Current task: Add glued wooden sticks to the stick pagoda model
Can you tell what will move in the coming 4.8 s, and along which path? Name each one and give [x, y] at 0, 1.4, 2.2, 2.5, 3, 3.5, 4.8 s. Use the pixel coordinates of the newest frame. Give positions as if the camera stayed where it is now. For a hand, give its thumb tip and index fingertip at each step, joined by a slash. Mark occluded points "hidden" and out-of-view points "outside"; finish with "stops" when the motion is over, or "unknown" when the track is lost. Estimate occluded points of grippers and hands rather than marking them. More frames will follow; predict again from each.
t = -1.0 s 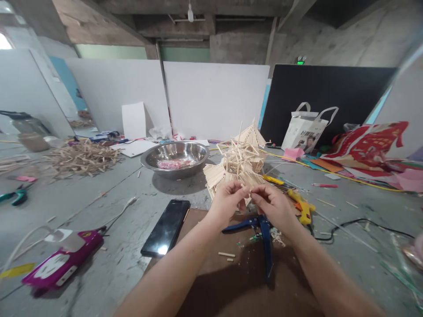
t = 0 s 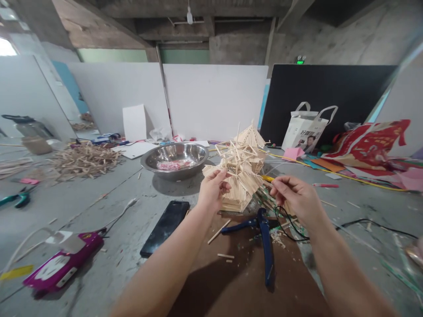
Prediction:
short wooden stick: [221, 171] [238, 161] [239, 162] [240, 161] [239, 163] [237, 167] [236, 217]
left hand: [228, 170]/[227, 174] [244, 175]/[237, 161] [244, 176]/[239, 161] [244, 176]/[237, 161] [243, 176]/[237, 161] [237, 171]/[237, 167] [237, 224]/[236, 227]
right hand: [275, 184]/[273, 185] [248, 156]/[248, 160] [249, 156]/[247, 159] [248, 156]/[247, 159] [248, 155]/[247, 160] [251, 162]/[248, 167] [261, 245]/[273, 255]

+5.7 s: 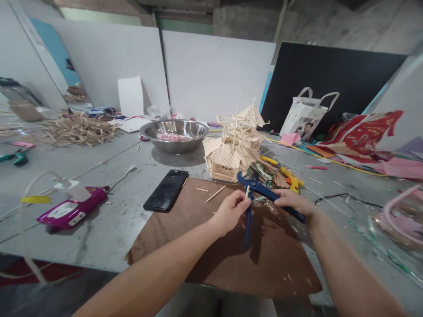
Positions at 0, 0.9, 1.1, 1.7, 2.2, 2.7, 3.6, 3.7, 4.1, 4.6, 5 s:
short wooden stick: [247, 192] [240, 188] [241, 188] [239, 185] [244, 191] [240, 192] [240, 194] [240, 194] [240, 194] hidden hidden
blue-handled cutters: [254, 188] [271, 186] [273, 185] [261, 186] [256, 191] [253, 192] [251, 192] stops
left hand: [252, 200]/[247, 204] [239, 194]/[242, 197] [241, 194]/[244, 199] [235, 192]/[239, 191] [238, 196]/[242, 196] [239, 198]/[244, 193] [238, 200]/[245, 197] stops
right hand: [273, 203]/[268, 202] [265, 199]/[258, 190] [264, 201]/[254, 191] [262, 195]/[260, 182] [259, 200]/[255, 187] [258, 201]/[254, 188] [257, 202]/[252, 191] [257, 203]/[252, 192] stops

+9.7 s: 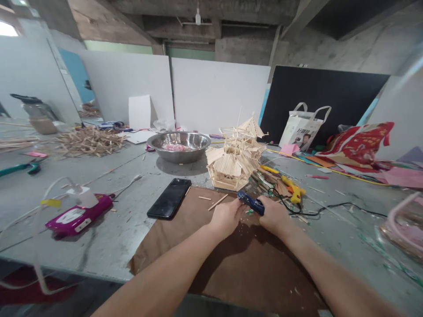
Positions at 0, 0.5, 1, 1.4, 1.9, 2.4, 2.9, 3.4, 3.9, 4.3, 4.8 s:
left hand: [243, 206]/[244, 206] [242, 207]/[245, 205] [240, 205]/[245, 208] [247, 205]/[246, 213] [249, 203]/[246, 210] [250, 205]/[244, 214] [249, 205]/[246, 214] [249, 205]/[247, 214] [249, 203]/[251, 211] stops
right hand: [260, 213]/[257, 206] [258, 212]/[255, 200] [256, 211]/[254, 198] [254, 210]/[253, 196] [254, 210]/[253, 196] [255, 211]/[253, 197] [256, 211]/[253, 198] [256, 212]/[254, 202] [257, 212]/[255, 204] [256, 212]/[254, 200] [256, 212]/[253, 201]

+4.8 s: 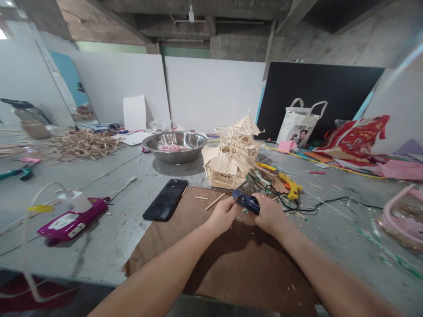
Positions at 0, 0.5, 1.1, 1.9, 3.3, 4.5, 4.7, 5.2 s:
left hand: [242, 203]/[247, 208] [243, 203]/[243, 211] [244, 202]/[243, 211] [244, 203]/[244, 211] [240, 197]/[237, 208] [243, 202]/[245, 208] stops

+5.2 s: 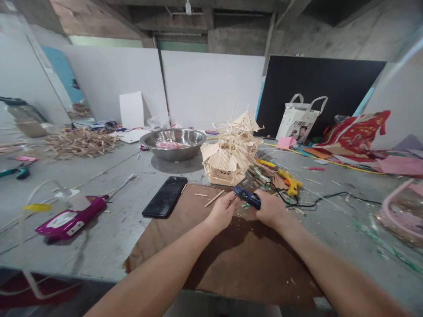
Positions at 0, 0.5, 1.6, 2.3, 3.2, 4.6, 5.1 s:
short wooden stick: [235, 196] [237, 193] [229, 134] [229, 129] stops
blue-handled cutters: [247, 196] [249, 192] [245, 203] stops
left hand: [241, 197]/[243, 207] [239, 194]/[241, 201] [240, 132]/[239, 136] [237, 128]/[237, 134] stops
right hand: [256, 207]/[254, 200] [255, 202]/[258, 198] [246, 207]/[251, 199] stops

